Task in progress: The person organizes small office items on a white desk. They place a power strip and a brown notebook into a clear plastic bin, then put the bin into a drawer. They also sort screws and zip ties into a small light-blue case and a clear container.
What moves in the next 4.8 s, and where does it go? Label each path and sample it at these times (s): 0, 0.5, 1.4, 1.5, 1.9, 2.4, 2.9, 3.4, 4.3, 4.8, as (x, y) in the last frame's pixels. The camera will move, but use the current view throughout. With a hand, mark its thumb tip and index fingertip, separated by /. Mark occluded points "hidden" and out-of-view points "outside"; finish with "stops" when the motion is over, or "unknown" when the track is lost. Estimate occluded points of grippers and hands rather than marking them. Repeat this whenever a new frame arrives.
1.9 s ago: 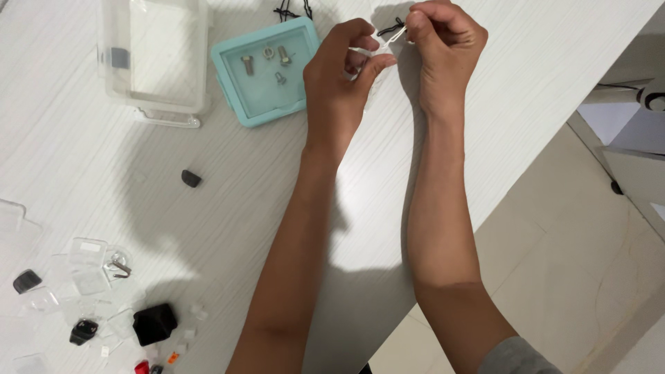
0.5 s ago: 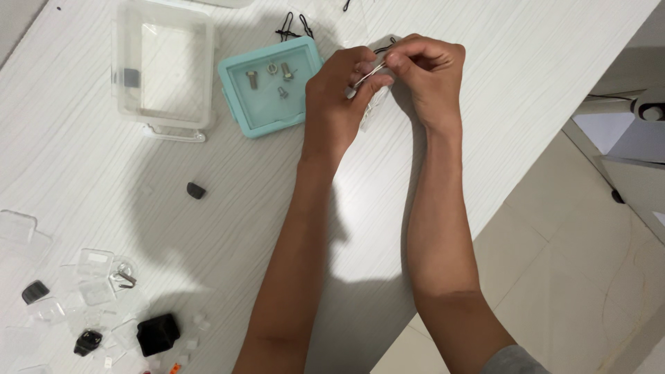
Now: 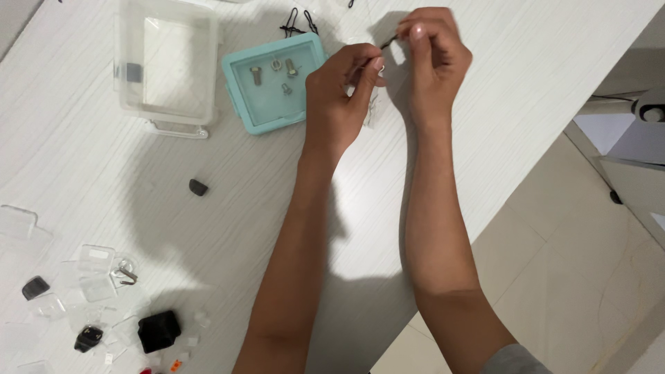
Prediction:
small clear bag of white ties: (371, 102) (373, 97) (374, 85) (375, 86) (376, 92) (372, 93) (375, 97) (368, 104) (373, 81) (366, 72)
looped white twist ties: hidden (384, 3) (428, 17) (429, 20) (402, 27) (403, 47) (396, 44) (403, 66) hidden hidden
left hand: (379, 60)/(378, 51) (373, 54)/(369, 42) (381, 62)/(362, 35) (382, 63)/(366, 39) (380, 59)/(371, 48) (390, 68)/(364, 47) (387, 66)/(374, 57) (374, 59)/(371, 60) (377, 61)/(353, 25) (365, 51)/(360, 48)
right hand: (414, 28)/(397, 35) (385, 29)/(395, 11) (432, 22)/(432, 14) (429, 30)/(429, 20) (425, 26)/(413, 27) (422, 28)/(417, 40) (410, 26)/(408, 28) (410, 20)/(407, 24) (422, 16)/(414, 34) (420, 13)/(412, 37)

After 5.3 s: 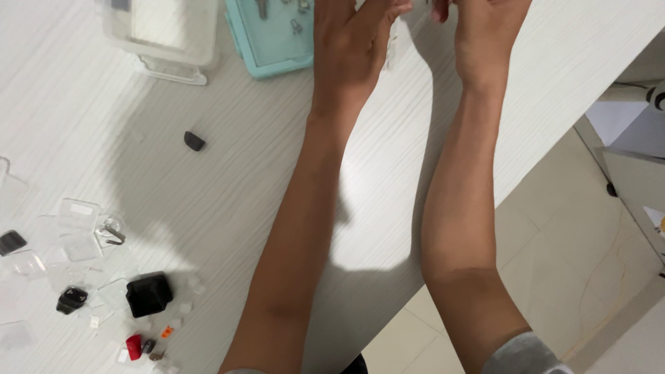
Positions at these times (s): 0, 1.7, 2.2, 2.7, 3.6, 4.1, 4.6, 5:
small clear bag of white ties: (393, 42) (392, 41) (402, 27) (405, 35) hidden hidden (403, 11) (347, 38)
left hand: outside outside/(389, 1) outside/(368, 28) (394, 0)/(376, 26) (396, 5)/(386, 10) (386, 2)/(374, 30) (291, 44)/(274, 32) (324, 21)/(322, 35)

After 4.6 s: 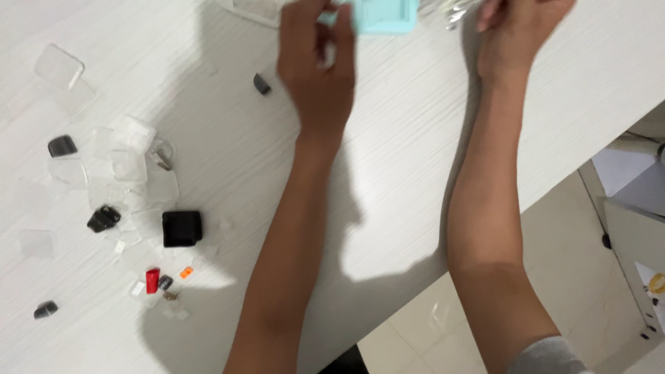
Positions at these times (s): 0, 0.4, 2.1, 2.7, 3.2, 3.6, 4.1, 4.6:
small clear bag of white ties: (449, 10) (400, 15) outside stops
left hand: (349, 5)/outside outside/(374, 11) outside outside outside outside outside outside

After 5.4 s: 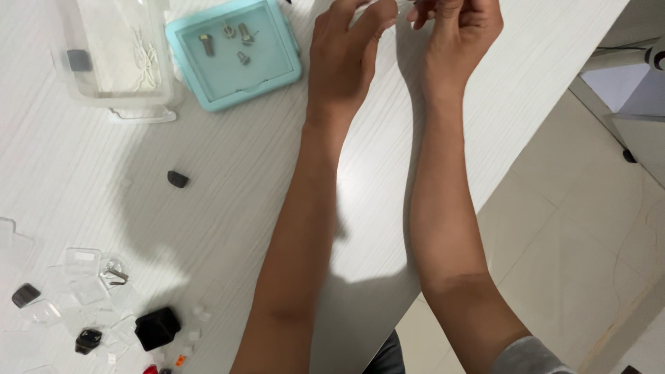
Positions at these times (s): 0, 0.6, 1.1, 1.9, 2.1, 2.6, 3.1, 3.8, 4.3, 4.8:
small clear bag for black ties: (396, 10) (396, 10) outside (379, 1) (383, 3) outside (392, 2) outside outside outside
left hand: (383, 19)/(388, 9) (387, 11)/outside outside outside outside outside (389, 1)/outside outside outside outside
right hand: outside/(434, 4) outside outside outside outside outside outside outside outside outside

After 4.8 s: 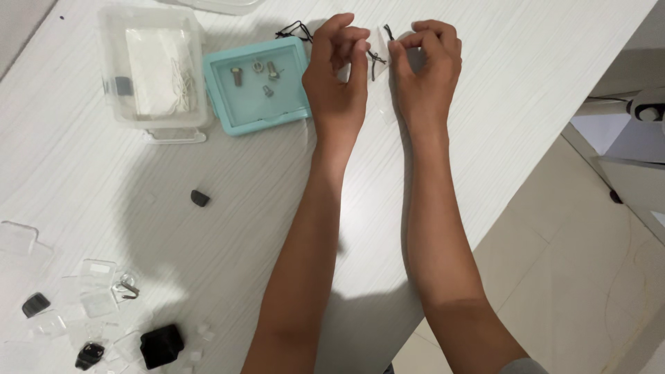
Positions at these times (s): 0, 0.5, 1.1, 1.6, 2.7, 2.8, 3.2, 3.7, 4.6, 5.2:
small clear bag for black ties: (375, 57) (384, 66) (385, 69) (384, 66) (368, 62) (368, 62) (368, 64) (373, 70) (379, 77) (377, 67)
black twist tie: (389, 32) (425, 25) (401, 42) hidden hidden hidden hidden hidden hidden hidden
black twist tie: hidden hidden hidden hidden hidden (372, 28) (362, 34) (372, 43) (396, 63) (383, 61)
left hand: (360, 45)/(351, 20) (384, 58)/(376, 48) (380, 57)/(386, 58) (380, 55)/(382, 56) (362, 49)/(358, 45) (362, 49)/(357, 45) (358, 46)/(355, 42) (366, 43)/(364, 36) (385, 67)/(378, 66) (373, 56)/(373, 54)
right hand: (393, 46)/(399, 49) (435, 32)/(439, 9) (410, 33)/(423, 26) (396, 42)/(396, 43) (376, 43)/(384, 12) (375, 43)/(391, 7) (380, 42)/(379, 35) (421, 11)/(414, 31) (416, 51)/(417, 53) (393, 50)/(400, 54)

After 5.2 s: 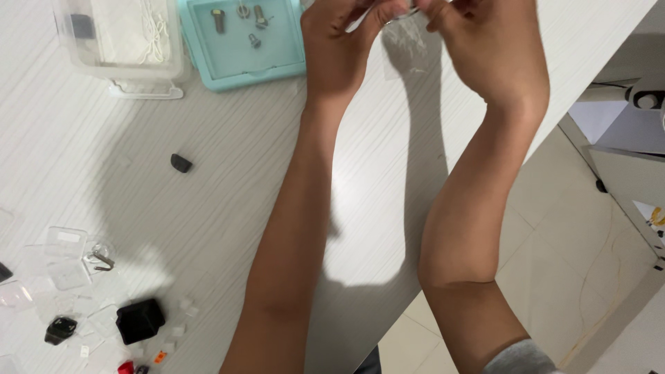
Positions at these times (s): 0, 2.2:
small clear bag for black ties: (401, 19) (413, 9)
left hand: (398, 4)/(398, 1) outside
right hand: outside/(429, 4) outside

